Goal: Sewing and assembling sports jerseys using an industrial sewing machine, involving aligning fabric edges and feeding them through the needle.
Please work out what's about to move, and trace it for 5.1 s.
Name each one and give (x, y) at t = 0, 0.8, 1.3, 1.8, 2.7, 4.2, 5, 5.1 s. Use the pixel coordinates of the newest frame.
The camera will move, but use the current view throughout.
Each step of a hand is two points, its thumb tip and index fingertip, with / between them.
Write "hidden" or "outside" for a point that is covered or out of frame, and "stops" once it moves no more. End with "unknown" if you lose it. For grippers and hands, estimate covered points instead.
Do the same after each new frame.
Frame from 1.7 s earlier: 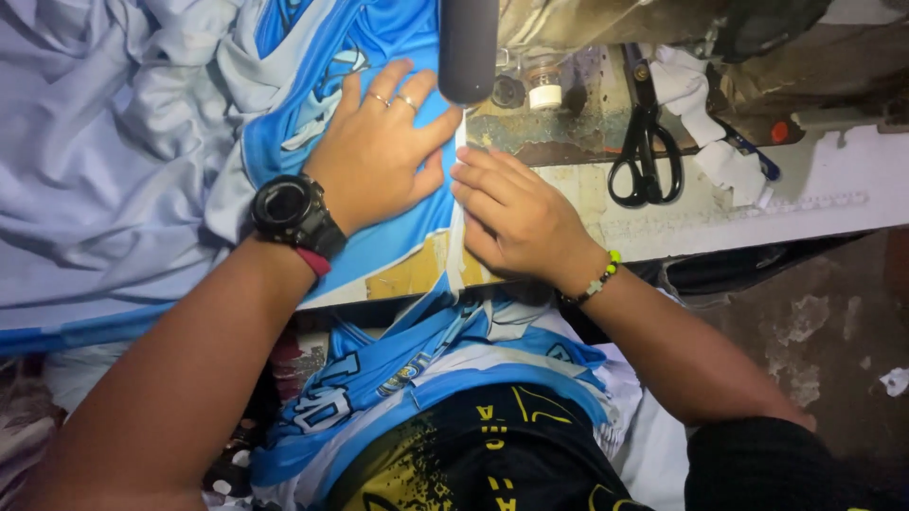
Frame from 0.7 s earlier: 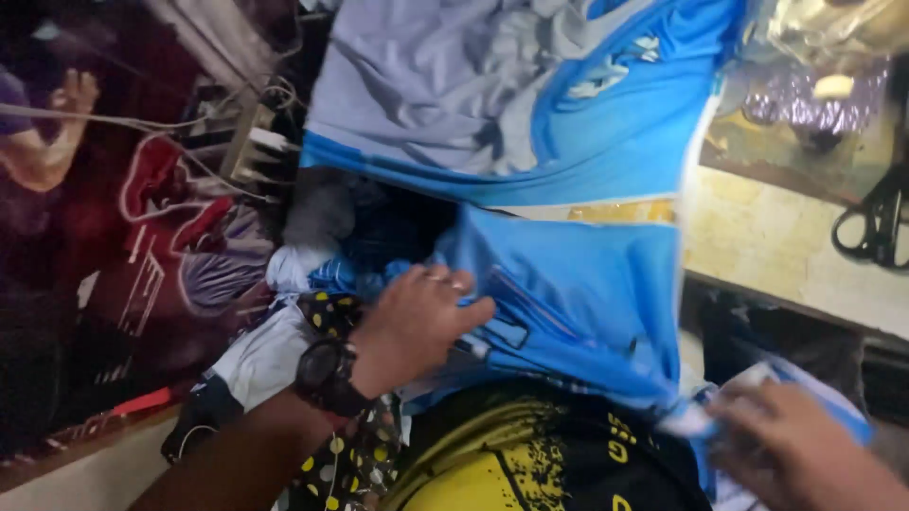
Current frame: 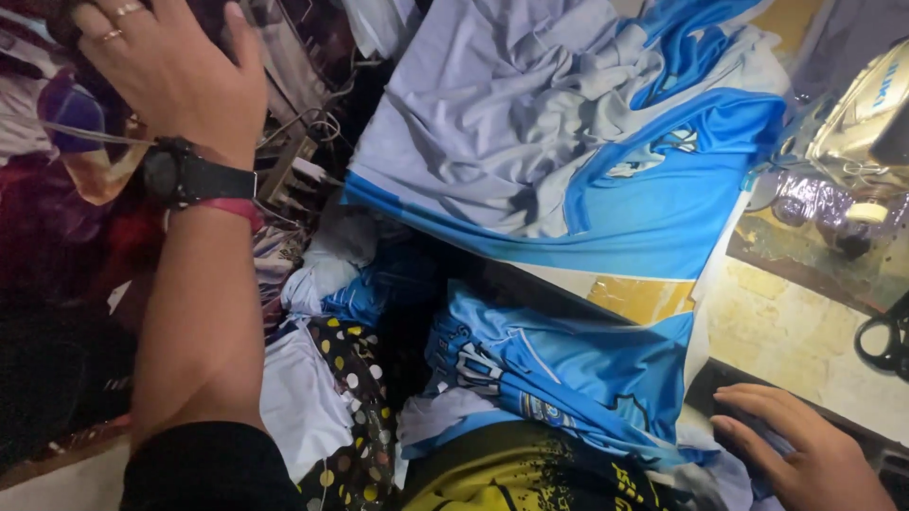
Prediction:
light grey and blue jersey with chest logo: (561, 149) (543, 147) (545, 157) (557, 161) (568, 143) (531, 124) (575, 56) (575, 56)
blue and grey jersey with name and number: (561, 369) (580, 358) (598, 353) (611, 353) (606, 337) (607, 321) (562, 234) (540, 236)
left hand: outside (650, 210)/(691, 202) (710, 220)/(713, 223) (731, 262)/(749, 205) (714, 242)/(735, 216) (721, 168)/(738, 155) (535, 122)/(507, 114) unknown
right hand: (721, 434)/(715, 401) (679, 378)/(682, 399) (689, 288)/(730, 283) (736, 321)/(730, 310) (729, 288)/(717, 274) (738, 240)/(743, 207) (631, 397)/(638, 370) (615, 419)/(628, 412)

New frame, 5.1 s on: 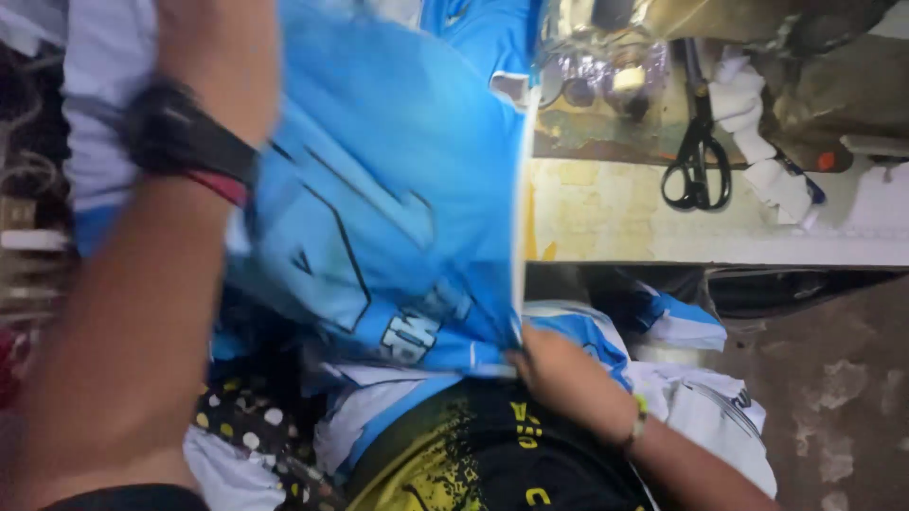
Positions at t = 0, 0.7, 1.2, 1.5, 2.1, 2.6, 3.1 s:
blue and grey jersey with name and number: (369, 213) (352, 187) (349, 181) (350, 184) (352, 180) (349, 164) (336, 156)
right hand: (507, 363)/(517, 349) (534, 258)/(557, 236) (562, 255)/(569, 242) (562, 240)/(552, 230) (550, 237)/(555, 234) (543, 179)/(539, 186) (548, 136)/(533, 134)

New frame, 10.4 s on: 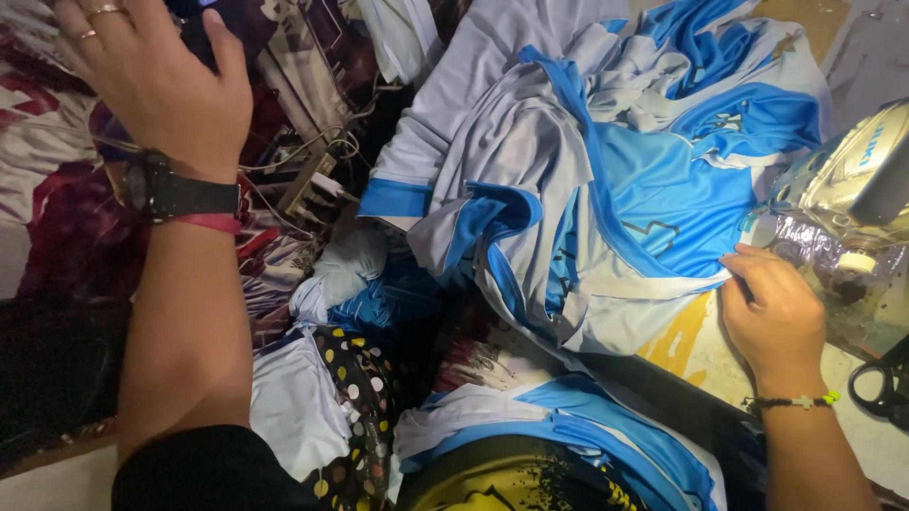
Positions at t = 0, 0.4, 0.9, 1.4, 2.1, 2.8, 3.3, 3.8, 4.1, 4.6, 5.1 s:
blue and grey jersey with name and number: (604, 220) (599, 221) (601, 208) (603, 221) (620, 233) (601, 209) (626, 195) (600, 196) (617, 180) (599, 184) (601, 202)
left hand: (197, 3)/outside (245, 29)/outside (620, 309)/(601, 266) (630, 320)/(618, 292) (706, 416)/(682, 426) (707, 311)/(732, 288) (724, 258)/(759, 219) (630, 291)/(639, 222) (645, 292)/(636, 259) (646, 305)/(639, 284) (689, 322)/(664, 308)
right hand: (739, 269)/(721, 260) (741, 269)/(721, 260) (742, 271)/(727, 264) (742, 270)/(728, 265) (719, 333)/(710, 321) (724, 339)/(709, 322) (757, 281)/(734, 281) (755, 272)/(738, 256) (750, 272)/(731, 255) (755, 270)/(737, 255) (741, 263)/(732, 258)

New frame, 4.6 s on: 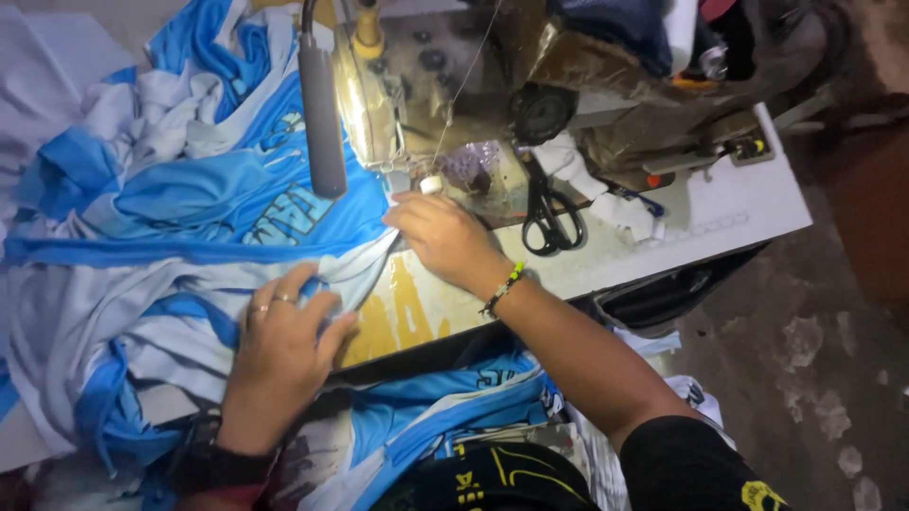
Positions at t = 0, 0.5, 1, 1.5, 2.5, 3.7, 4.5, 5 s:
blue and grey jersey with name and number: (206, 255) (223, 271) (217, 268) (206, 277) (216, 262) (217, 250) (188, 247) (206, 255)
left hand: (350, 319)/(332, 305) (372, 318)/(355, 316) (370, 327)/(361, 327) (363, 255)/(365, 254) (413, 310)/(401, 231) (385, 281)/(399, 247) (370, 239)/(371, 214) (407, 253)/(388, 222)
right hand: (406, 222)/(385, 221) (396, 223)/(386, 224) (392, 222)/(383, 224) (399, 313)/(387, 300) (406, 314)/(398, 300) (400, 281)/(395, 278) (403, 222)/(387, 219) (392, 225)/(388, 227)

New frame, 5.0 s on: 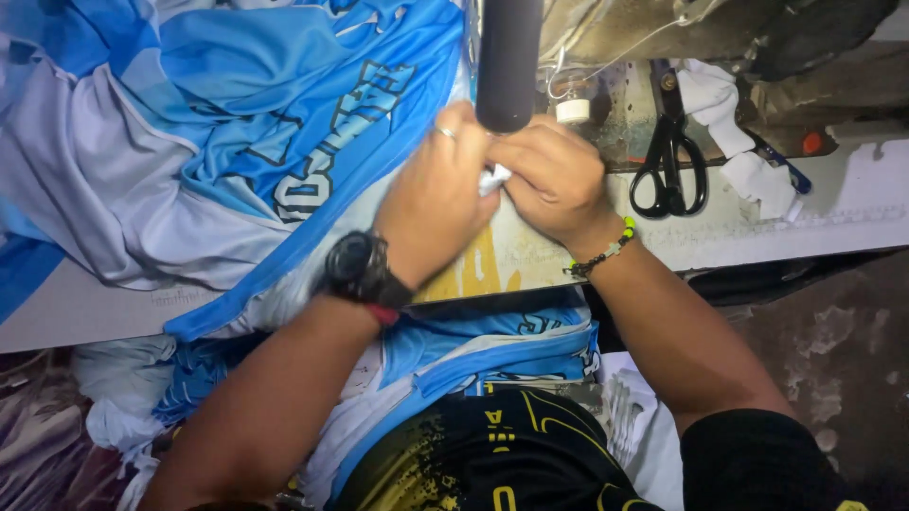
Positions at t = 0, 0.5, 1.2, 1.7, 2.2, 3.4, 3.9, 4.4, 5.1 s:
blue and grey jersey with name and number: (256, 149) (267, 147) (220, 139) (247, 169) (231, 169) (227, 138) (234, 132) (172, 96) (205, 116)
left hand: (492, 186)/(481, 143) (462, 179)/(474, 156) (424, 55)/outside (306, 344)/(293, 332) (38, 337)/outside (373, 125)/(414, 89) (383, 111)/(417, 78) (462, 165)/(462, 149) (461, 170)/(467, 142)
right hand: (493, 151)/(486, 153) (477, 211)/(477, 186) (469, 171)/(472, 129) (473, 171)/(475, 122) (472, 167)/(482, 114) (481, 200)/(467, 200) (479, 180)/(471, 186) (493, 167)/(479, 160) (482, 157)/(470, 156)

